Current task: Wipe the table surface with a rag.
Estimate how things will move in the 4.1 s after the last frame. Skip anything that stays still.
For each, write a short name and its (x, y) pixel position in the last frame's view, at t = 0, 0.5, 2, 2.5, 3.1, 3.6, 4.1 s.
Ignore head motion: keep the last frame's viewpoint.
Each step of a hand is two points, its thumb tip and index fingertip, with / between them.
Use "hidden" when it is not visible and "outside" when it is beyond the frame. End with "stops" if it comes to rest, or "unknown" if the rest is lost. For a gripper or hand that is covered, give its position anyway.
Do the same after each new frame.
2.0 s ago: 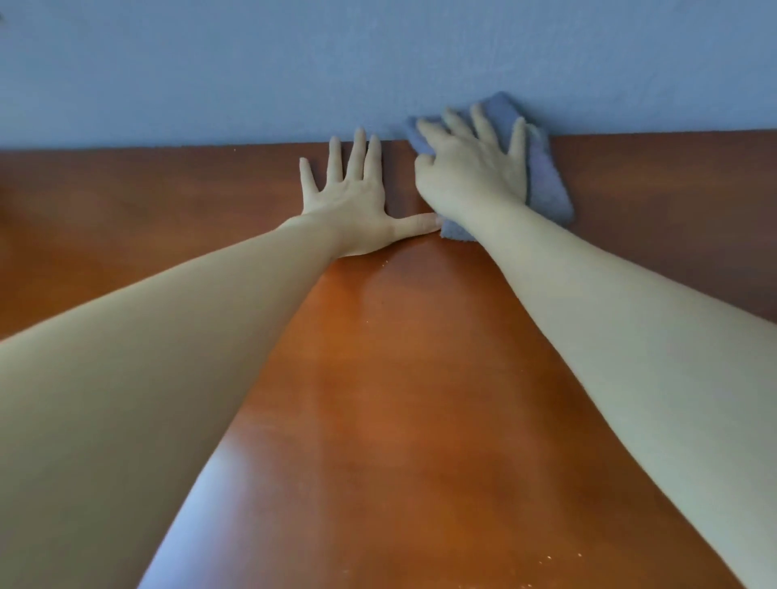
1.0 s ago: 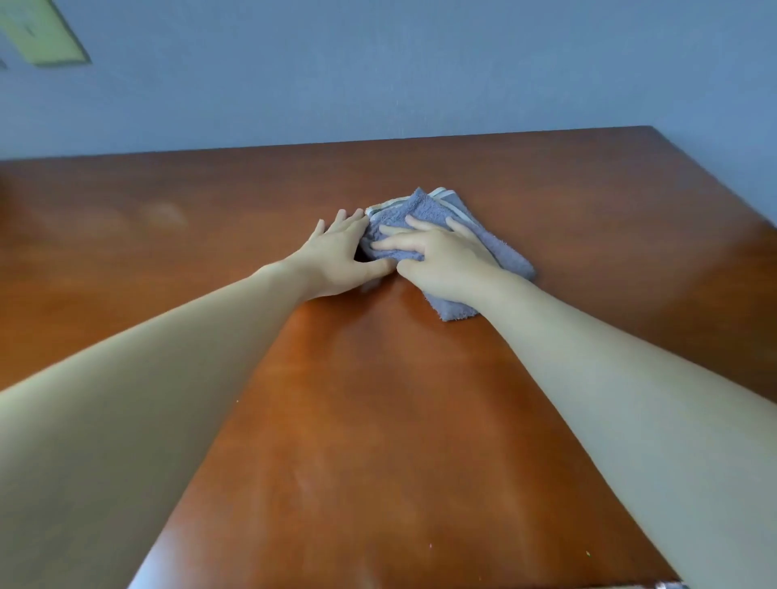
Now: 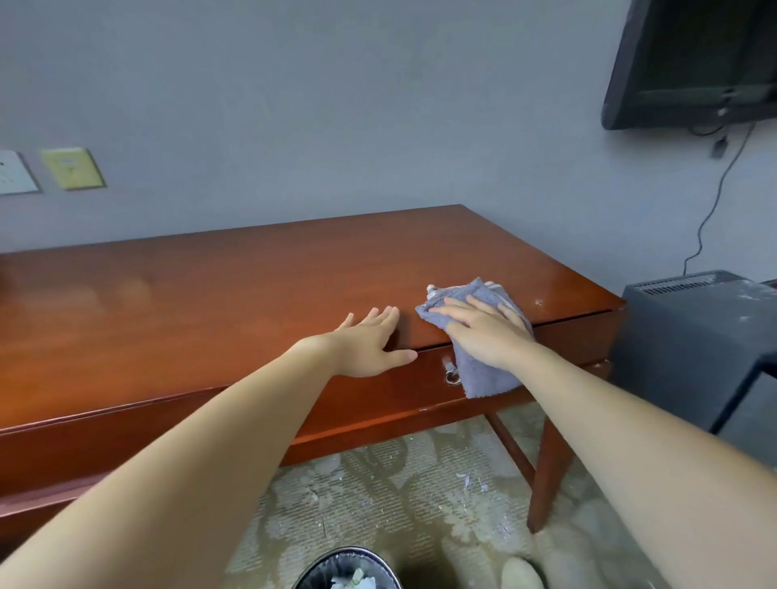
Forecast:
folded purple-gray rag: (478, 334) (573, 293) (455, 272) (395, 320) (308, 377) (497, 336) (521, 266)
left hand: (413, 350)/(396, 305) (474, 292)/(444, 264) (429, 277)/(410, 258) (334, 355)/(311, 306) (271, 415)/(247, 333) (407, 343)/(395, 312) (467, 270)/(454, 250)
right hand: (447, 315)/(428, 307) (553, 274)/(539, 260) (419, 265)/(418, 263) (360, 308)/(347, 290) (272, 373)/(252, 344) (472, 307)/(473, 290) (502, 246)/(503, 238)

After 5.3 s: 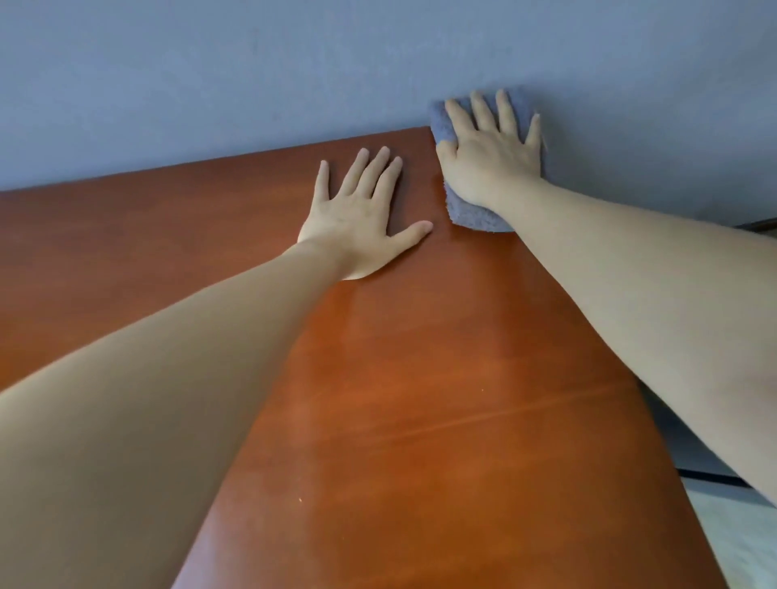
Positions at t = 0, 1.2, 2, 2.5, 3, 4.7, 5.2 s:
folded purple-gray rag: (486, 158) (365, 208) (402, 409) (352, 508) (393, 281) hidden outside
left hand: (427, 219)/(397, 155) (344, 275)/(274, 179) (255, 511)/(203, 362) (218, 528)/(191, 376) (224, 264)/(190, 190) (132, 346)/(106, 274) outside
right hand: (451, 136)/(455, 102) (325, 217)/(282, 176) (334, 404)/(331, 331) (297, 493)/(273, 412) (335, 265)/(354, 206) unknown

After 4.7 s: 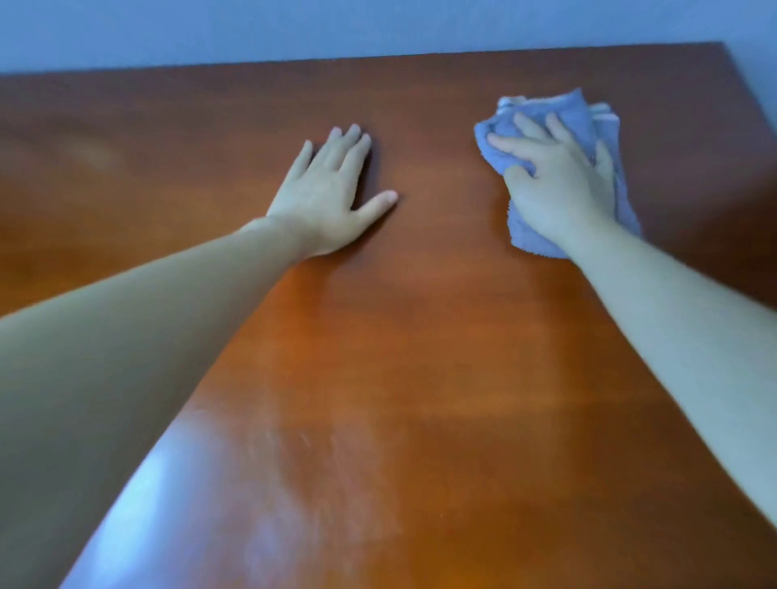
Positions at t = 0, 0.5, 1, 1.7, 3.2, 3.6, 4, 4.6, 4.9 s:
folded purple-gray rag: hidden (314, 493) (467, 480) (360, 340) outside outside outside outside outside
left hand: (394, 193)/(364, 134) (264, 326)/(277, 274) (205, 446)/(217, 376) (135, 404)/(129, 319) outside outside outside outside outside

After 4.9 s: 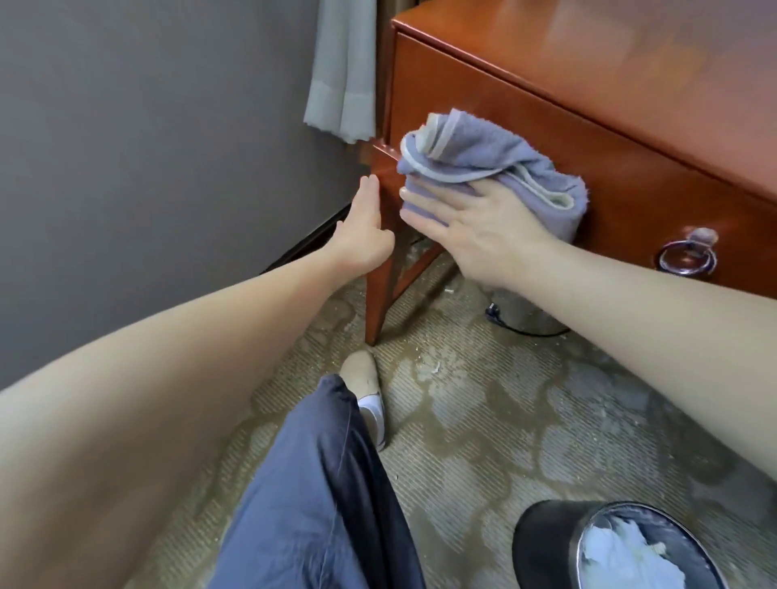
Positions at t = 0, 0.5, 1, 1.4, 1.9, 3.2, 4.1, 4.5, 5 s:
folded purple-gray rag: (494, 176) (573, 101) outside outside outside outside outside outside outside
left hand: (388, 240)/(379, 182) (455, 229)/(412, 185) (652, 358)/(597, 274) (587, 329)/(569, 251) (567, 349)/(571, 250) outside outside outside (750, 468)/outside
right hand: (449, 233)/(412, 206) (505, 182)/(466, 141) outside outside (718, 377)/(667, 322) outside outside outside outside

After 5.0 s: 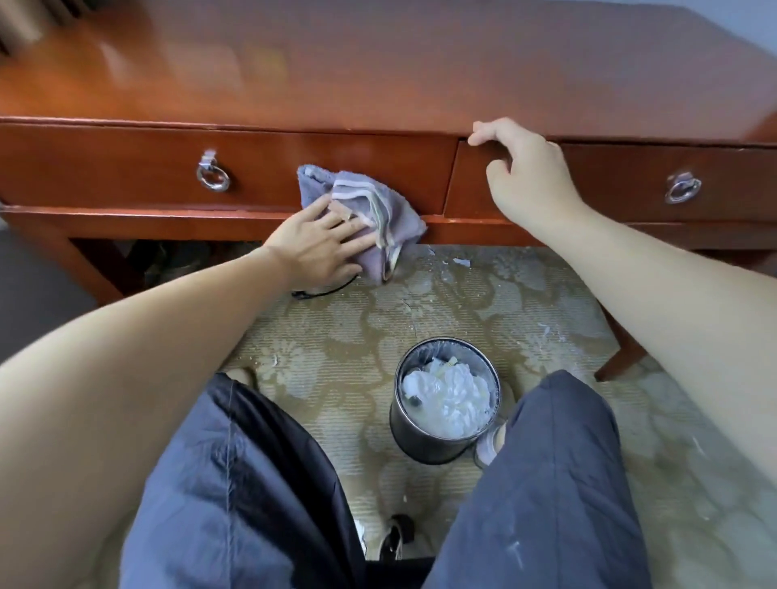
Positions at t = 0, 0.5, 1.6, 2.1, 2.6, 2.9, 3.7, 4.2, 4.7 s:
folded purple-gray rag: (361, 219) (441, 217) (685, 164) (721, 199) (694, 196) (773, 194) outside outside (730, 197)
left hand: (349, 267)/(360, 235) (415, 257)/(459, 225) (649, 220)/(732, 177) (731, 240)/outside (712, 216)/outside outside outside outside outside
right hand: (506, 163)/(472, 145) (529, 262)/(513, 250) (704, 248)/(695, 228) (769, 258)/(767, 239) (712, 184)/(713, 182) outside outside outside (755, 183)/outside

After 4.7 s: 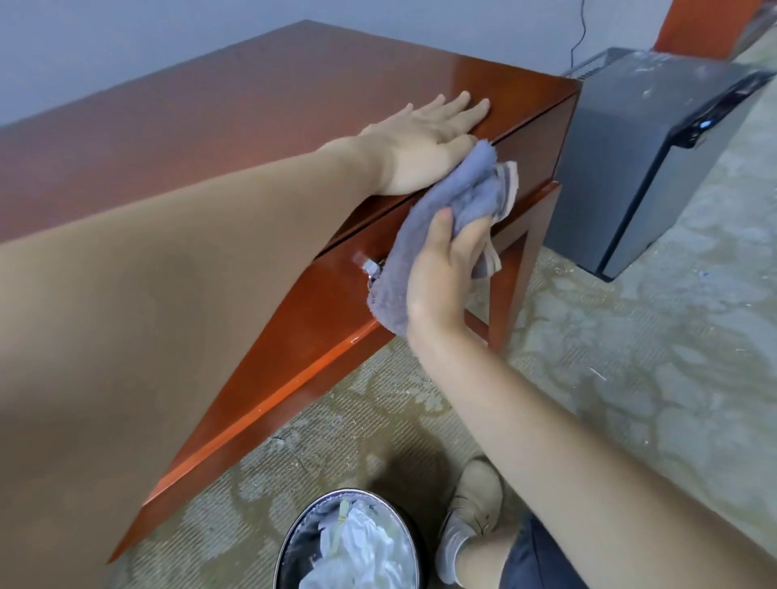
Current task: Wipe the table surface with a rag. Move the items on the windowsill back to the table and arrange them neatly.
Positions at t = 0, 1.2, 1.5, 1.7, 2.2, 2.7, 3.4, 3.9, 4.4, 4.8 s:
folded purple-gray rag: (441, 233) (51, 575) outside hidden hidden hidden hidden hidden hidden hidden
left hand: (466, 131)/(480, 100) outside outside unknown
right hand: (448, 214)/(483, 201) (89, 528)/(179, 458) outside unknown

